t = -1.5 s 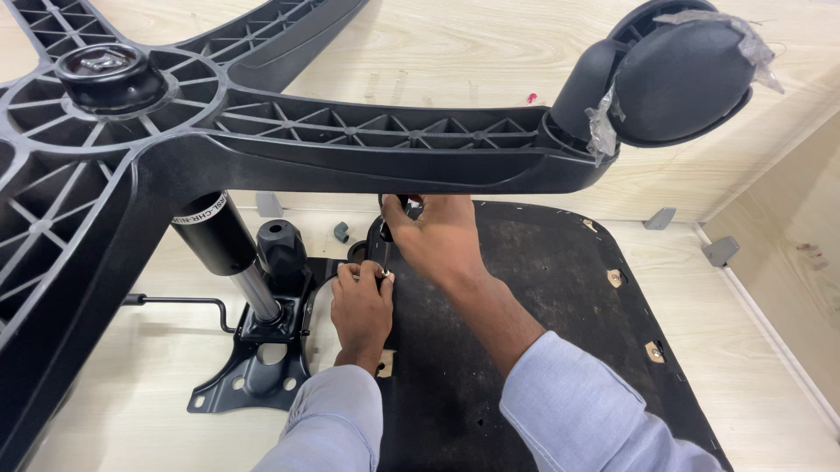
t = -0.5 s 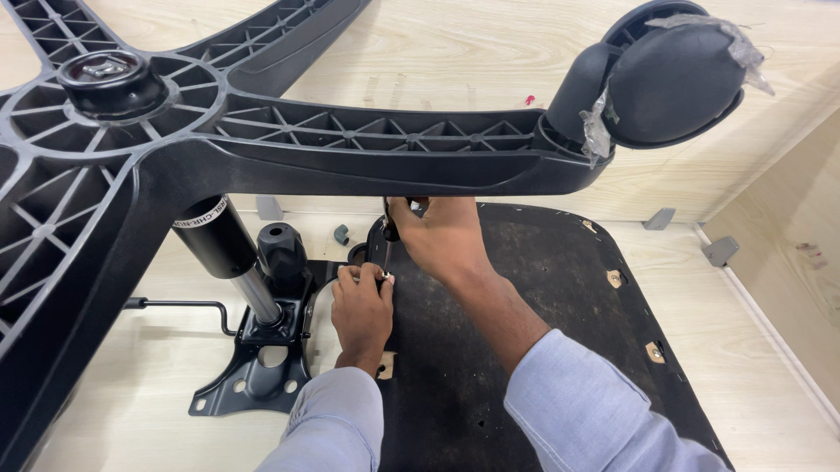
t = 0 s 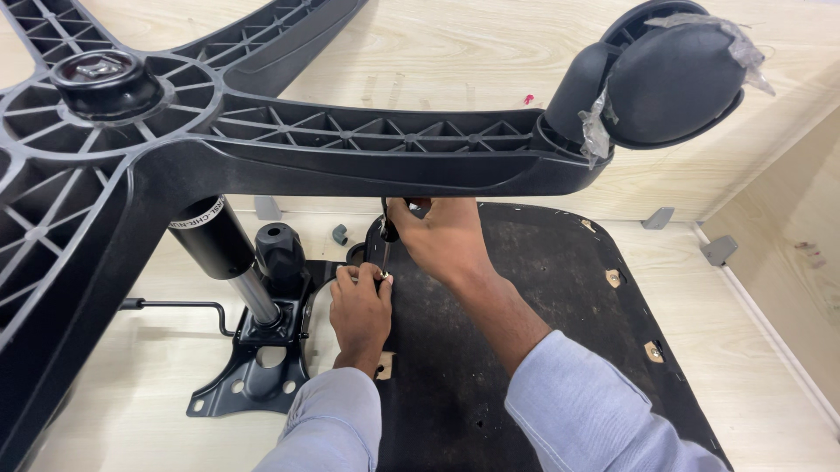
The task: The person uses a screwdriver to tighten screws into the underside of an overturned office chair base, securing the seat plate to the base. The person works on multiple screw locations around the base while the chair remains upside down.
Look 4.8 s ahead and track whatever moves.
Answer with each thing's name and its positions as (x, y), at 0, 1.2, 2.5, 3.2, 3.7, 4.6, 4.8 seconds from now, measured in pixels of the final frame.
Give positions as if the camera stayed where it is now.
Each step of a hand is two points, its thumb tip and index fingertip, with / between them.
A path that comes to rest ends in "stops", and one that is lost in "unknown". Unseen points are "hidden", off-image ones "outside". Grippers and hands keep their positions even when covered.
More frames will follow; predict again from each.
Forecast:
right hand: (386, 198)/(387, 195) (379, 202)/(387, 196) (374, 217)/(383, 212) (384, 202)/(385, 197) (389, 201)/(392, 198) (381, 211)/(392, 204) (385, 206)/(392, 210)

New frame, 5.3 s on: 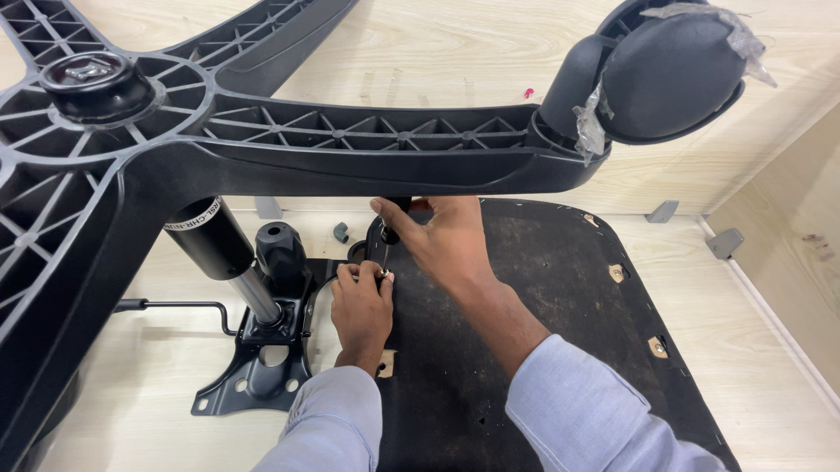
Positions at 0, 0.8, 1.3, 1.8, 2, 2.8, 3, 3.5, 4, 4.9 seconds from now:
right hand: (379, 207)/(389, 203) (382, 198)/(385, 193) (380, 200)/(383, 195) (381, 205)/(385, 199) (375, 215)/(384, 206) (371, 210)/(381, 204) (379, 211)/(392, 198) (367, 222)/(376, 208) (362, 225)/(371, 211) (377, 215)/(382, 195)

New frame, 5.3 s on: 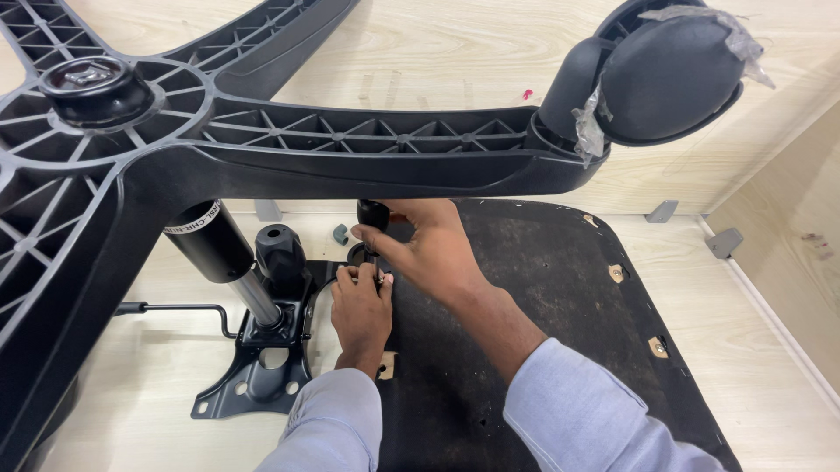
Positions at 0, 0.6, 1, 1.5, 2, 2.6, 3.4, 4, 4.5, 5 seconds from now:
black-handled screwdriver: (371, 236) (364, 235) (363, 235) (367, 225) (374, 234) (380, 229) (373, 231) (380, 228) stops
right hand: (360, 233)/(363, 206) (348, 243)/(328, 201) (348, 240)/(340, 200) (346, 225)/(354, 208) (359, 207)/(370, 202) (372, 200)/(374, 197) (364, 207)/(372, 192) (371, 191)/(376, 202) (367, 202)/(376, 200) (377, 195)/(386, 191)

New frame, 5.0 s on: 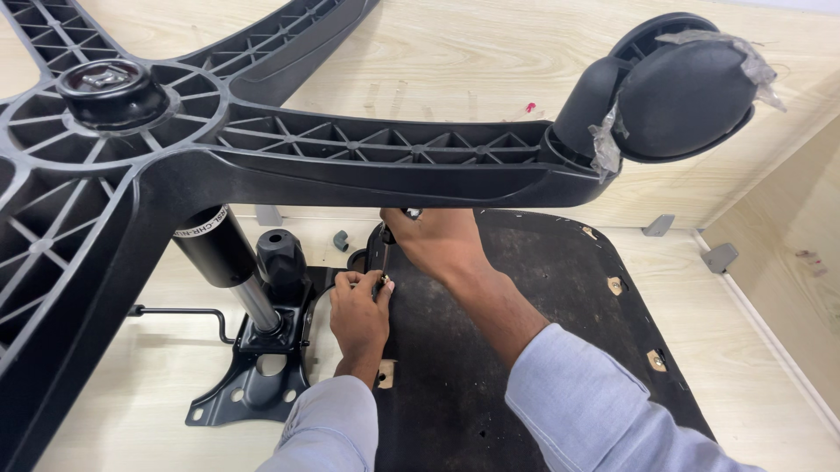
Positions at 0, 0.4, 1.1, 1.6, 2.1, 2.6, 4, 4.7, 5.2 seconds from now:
black-handled screwdriver: (388, 235) (393, 232) (370, 230) (367, 228) (373, 226) (357, 236) (379, 228) (376, 233) (394, 229)
right hand: (382, 205)/(390, 201) (393, 196)/(400, 203) (362, 237)/(367, 212) (356, 241)/(354, 204) (357, 231)/(367, 217) (336, 254)/(322, 217) (367, 236)/(367, 203) (357, 251)/(360, 213) (378, 239)/(388, 203)

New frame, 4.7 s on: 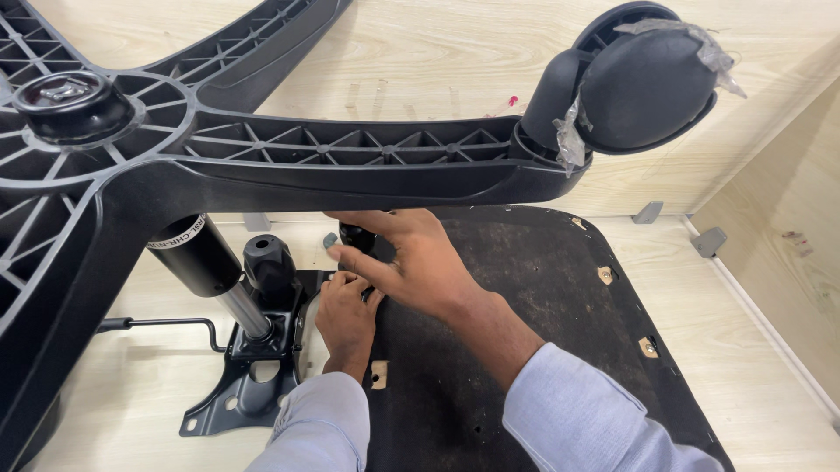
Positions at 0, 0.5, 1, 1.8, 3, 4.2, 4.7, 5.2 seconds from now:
black-handled screwdriver: (357, 237) (375, 233) (424, 236) (404, 291) (406, 327) (406, 210) (403, 203) (401, 204)
small metal screw: (375, 280) (378, 279) (374, 278) (322, 315) hidden hidden hidden hidden
left hand: (383, 289)/(371, 284) (387, 286)/(374, 282) (383, 282)/(376, 281) (338, 316)/(328, 302) (342, 379)/(333, 372) (384, 301)/(356, 269) stops
right hand: (338, 256)/(340, 218) (358, 244)/(368, 207) (443, 208)/(454, 195) (447, 268)/(455, 253) (454, 305)/(454, 295) (420, 195)/(431, 187) (413, 192)/(421, 194) (410, 190)/(414, 191)

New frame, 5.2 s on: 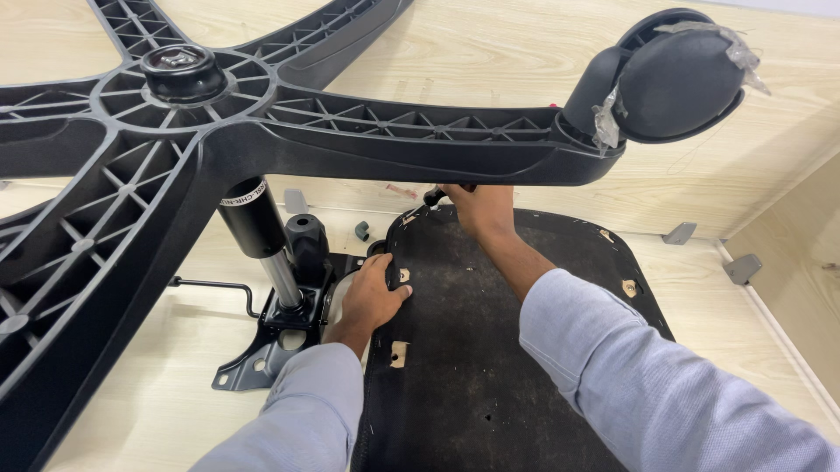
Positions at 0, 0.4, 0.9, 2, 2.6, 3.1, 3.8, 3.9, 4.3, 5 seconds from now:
black-handled screwdriver: (434, 197) (438, 199) (443, 199) (447, 206) (449, 209) (444, 191) stops
black five-legged chair base: (185, 94) (185, 94) (187, 93) (175, 99) (155, 127) (164, 117) stops
left hand: (409, 291)/(386, 257) (389, 214)/(394, 162) (349, 150)/(327, 85) (396, 147)/(332, 67) (409, 179)/(392, 112) (415, 267)/(390, 219) (421, 296)/(398, 237) (421, 299)/(399, 237) (426, 303)/(402, 231) (429, 293)/(397, 235)
right hand: (444, 184)/(448, 186) (448, 185)/(454, 181) (453, 187)/(464, 193) (460, 197)/(473, 183) (464, 197)/(482, 175) (453, 170)/(463, 143) (453, 172)/(463, 153) (455, 170)/(464, 152) (452, 172)/(464, 153) (461, 169)/(466, 151)

